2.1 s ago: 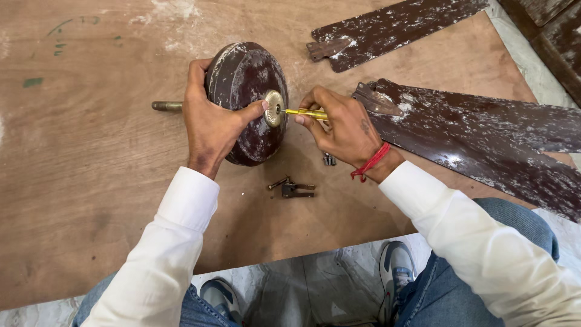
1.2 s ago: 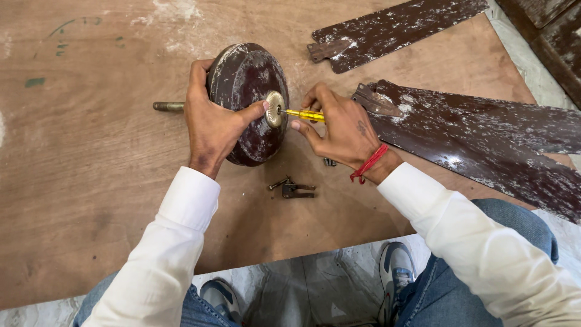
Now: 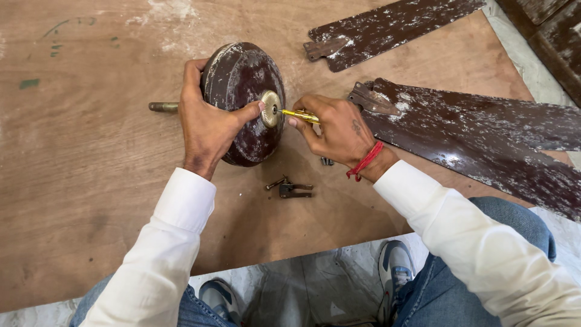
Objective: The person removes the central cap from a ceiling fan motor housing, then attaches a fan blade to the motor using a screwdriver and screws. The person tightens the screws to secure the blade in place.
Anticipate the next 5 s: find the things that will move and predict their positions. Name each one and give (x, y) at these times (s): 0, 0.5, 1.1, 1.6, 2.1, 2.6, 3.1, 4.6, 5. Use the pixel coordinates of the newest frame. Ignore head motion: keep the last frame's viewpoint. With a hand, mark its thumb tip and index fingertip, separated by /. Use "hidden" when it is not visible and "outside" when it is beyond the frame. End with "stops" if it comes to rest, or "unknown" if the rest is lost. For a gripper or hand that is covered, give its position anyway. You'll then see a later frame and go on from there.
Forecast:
brown ceiling fan motor housing with metal rod: (243, 104) (244, 103) (245, 103) (245, 103) (247, 104) (290, 101) (314, 93) (277, 118) (278, 112)
small yellow screwdriver: (301, 115) (301, 117) (302, 116) (307, 115) (313, 99) (332, 97) (361, 114) (369, 100) (355, 105)
round ribbed gold cap: (270, 108) (271, 108) (271, 108) (271, 108) (274, 107) hidden hidden (325, 123) (325, 123)
left hand: (263, 101)/(221, 66) (263, 101)/(223, 65) (263, 100)/(222, 65) (263, 100)/(222, 65) (267, 98)/(224, 60) (314, 69)/(282, 44) (256, 100)/(216, 81) (248, 47)/(244, 34) (247, 46)/(243, 37)
right hand: (290, 121)/(299, 115) (287, 128)/(300, 113) (290, 111)/(307, 121) (290, 119)/(300, 116) (295, 102)/(285, 93) (297, 122)/(312, 88) (359, 76)/(359, 99) (359, 112)/(350, 112) (345, 116)/(341, 104)

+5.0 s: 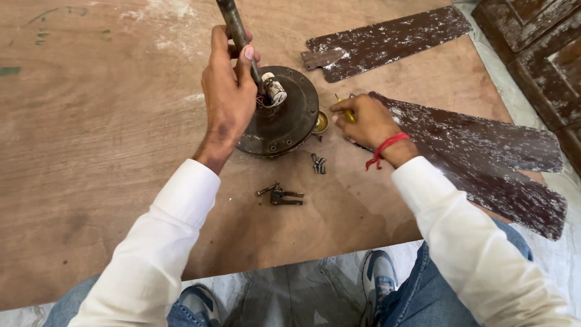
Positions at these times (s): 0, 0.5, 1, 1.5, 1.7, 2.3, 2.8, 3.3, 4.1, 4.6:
brown ceiling fan motor housing with metal rod: (275, 111) (274, 109) (273, 111) (269, 105) (264, 103) (265, 107) (269, 106) (271, 104) (276, 111) (266, 111)
small yellow screwdriver: (347, 111) (336, 113) (350, 102) (333, 93) (331, 90) (326, 81) (338, 96) (334, 95) (358, 77) (360, 77)
round ribbed gold cap: (318, 123) (319, 124) (327, 111) (316, 82) (303, 66) (282, 55) stops
left hand: (249, 46)/(246, 36) (249, 47)/(245, 38) (250, 49)/(245, 43) (259, 55)/(250, 45) (271, 64)/(255, 46) (291, 69)/(282, 46) (291, 68)/(287, 46) (243, 51)/(246, 30) (296, 40)/(276, 22) (260, 54)/(231, 40)
right hand: (337, 121)/(333, 110) (329, 111)/(325, 104) (336, 106)/(337, 100) (323, 85)/(324, 77) (311, 71)/(312, 64) (317, 88)/(315, 89) (340, 108)/(337, 76) (313, 102)/(329, 87) (340, 81)/(347, 69) (342, 82)/(346, 69)

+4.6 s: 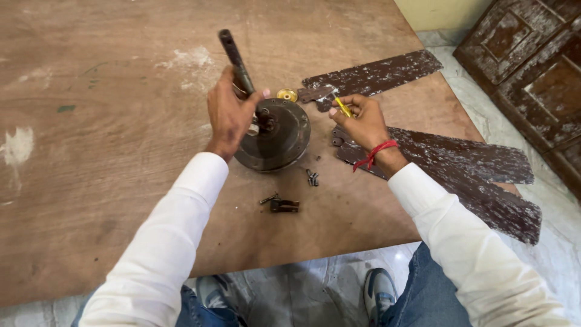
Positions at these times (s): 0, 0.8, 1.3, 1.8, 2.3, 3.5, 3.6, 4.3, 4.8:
brown ceiling fan motor housing with metal rod: (271, 134) (278, 139) (271, 127) (268, 132) (269, 132) (269, 131) (271, 130) (272, 129) (250, 127)
small yellow screwdriver: (342, 107) (340, 122) (323, 129) (312, 154) stops
round ribbed gold cap: (287, 96) (287, 96) (287, 96) (287, 96) (287, 96) (320, 85) (317, 89) (302, 98) (280, 115)
left hand: (267, 93)/(246, 84) (270, 93)/(259, 87) (284, 109)/(268, 97) (285, 95)/(272, 109) (287, 103)/(279, 103) (256, 94)/(269, 111) (245, 91)/(261, 108) (225, 105)/(244, 110) (223, 116)/(240, 111)
right hand: (332, 113)/(335, 103) (338, 127)/(338, 122) (322, 137)/(324, 129) (323, 144)/(318, 132) (294, 103)/(293, 97) (326, 86)/(327, 76) (323, 92)/(323, 79) (308, 99)/(304, 92) (286, 115)/(278, 104)

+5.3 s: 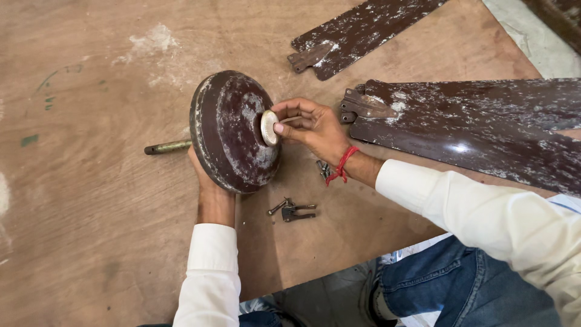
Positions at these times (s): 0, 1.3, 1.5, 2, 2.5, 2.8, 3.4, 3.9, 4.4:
small yellow screwdriver: (323, 154) (323, 154) (323, 154) (323, 154) (323, 154) (323, 154) (322, 140) (321, 128) (303, 129)
round ribbed gold cap: (270, 128) (262, 136) (284, 120) (272, 122) (267, 128) stops
left hand: (204, 125)/(219, 113) (231, 139)/(220, 87) (236, 140)/(230, 95) (247, 136)/(233, 104) (259, 143)/(228, 108) (259, 143)/(248, 121) (261, 145)/(251, 130) (264, 152)/(254, 131) (261, 153)/(253, 127)
right hand: (277, 128)/(272, 108) (265, 159)/(263, 126) (293, 130)/(288, 108) (272, 149)/(273, 114) (270, 153)/(264, 124) (269, 149)/(266, 118) (271, 147)/(265, 117) (314, 140)/(319, 120) (291, 140)/(280, 127)

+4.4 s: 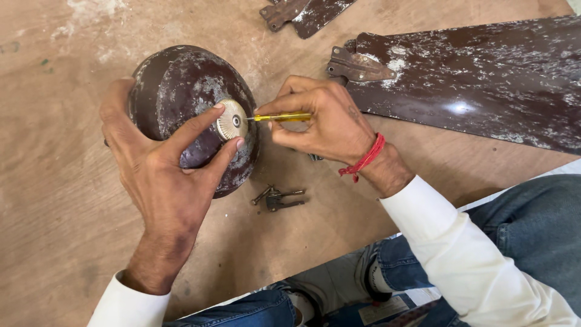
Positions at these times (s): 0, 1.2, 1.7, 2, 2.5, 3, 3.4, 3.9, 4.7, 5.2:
brown ceiling fan motor housing with metal rod: (193, 121) (191, 121) (192, 126) (195, 129) (195, 132) stops
small yellow screwdriver: (281, 117) (277, 121) (266, 128) (265, 135) (262, 139) (262, 140) (259, 149) (257, 145) (256, 137) (262, 132)
round ribbed gold cap: (231, 120) (230, 121) (230, 126) (233, 129) (230, 130) (231, 133) (233, 131) (233, 132) (233, 129) (238, 125)
left hand: (237, 145)/(219, 115) (237, 150)/(218, 119) (236, 155)/(211, 118) (235, 157)/(214, 122) (231, 157)/(213, 122) (208, 130)/(122, 82) (174, 117)/(144, 98) (180, 112)/(150, 91) stops
right hand: (272, 125)/(256, 111) (263, 128)/(258, 115) (271, 132)/(248, 120) (265, 136)/(240, 124) (261, 127)/(254, 142) (249, 142)/(219, 120) (256, 137)/(223, 124) (253, 145)/(222, 112) (243, 159)/(225, 103) (243, 153)/(240, 106)

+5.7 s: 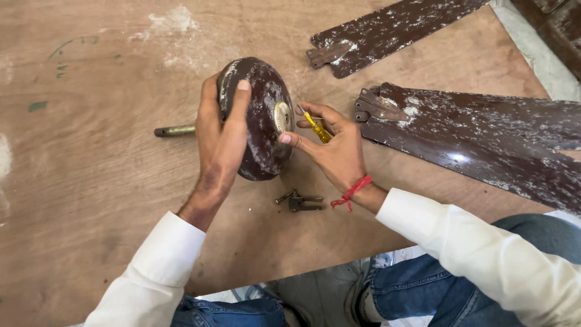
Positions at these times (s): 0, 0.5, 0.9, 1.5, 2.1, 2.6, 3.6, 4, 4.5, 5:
brown ceiling fan motor housing with metal rod: (255, 118) (308, 104) (321, 99) (285, 123) (256, 134) (260, 137) (263, 128) (261, 127) (259, 118) (256, 112)
small yellow screwdriver: (316, 125) (352, 106) (364, 119) (341, 138) (314, 147) (346, 118) (342, 119) (343, 117) (338, 108) (406, 83)
left hand: (243, 83)/(235, 71) (304, 68)/(300, 60) (270, 110)/(238, 90) (252, 75)/(252, 76) (222, 72)/(219, 73) (274, 88)/(260, 81) (285, 180)/(240, 112) (287, 181)/(241, 112) (293, 170)/(242, 106) (288, 163)/(290, 133)
right hand: (282, 138)/(296, 101) (315, 118)/(335, 93) (357, 92)/(358, 97) (332, 107)/(322, 120) (307, 114)/(295, 126) (324, 131)/(332, 120) (328, 132)/(335, 123) (323, 137)/(326, 118) (318, 119)/(319, 99) (380, 101)/(390, 85)

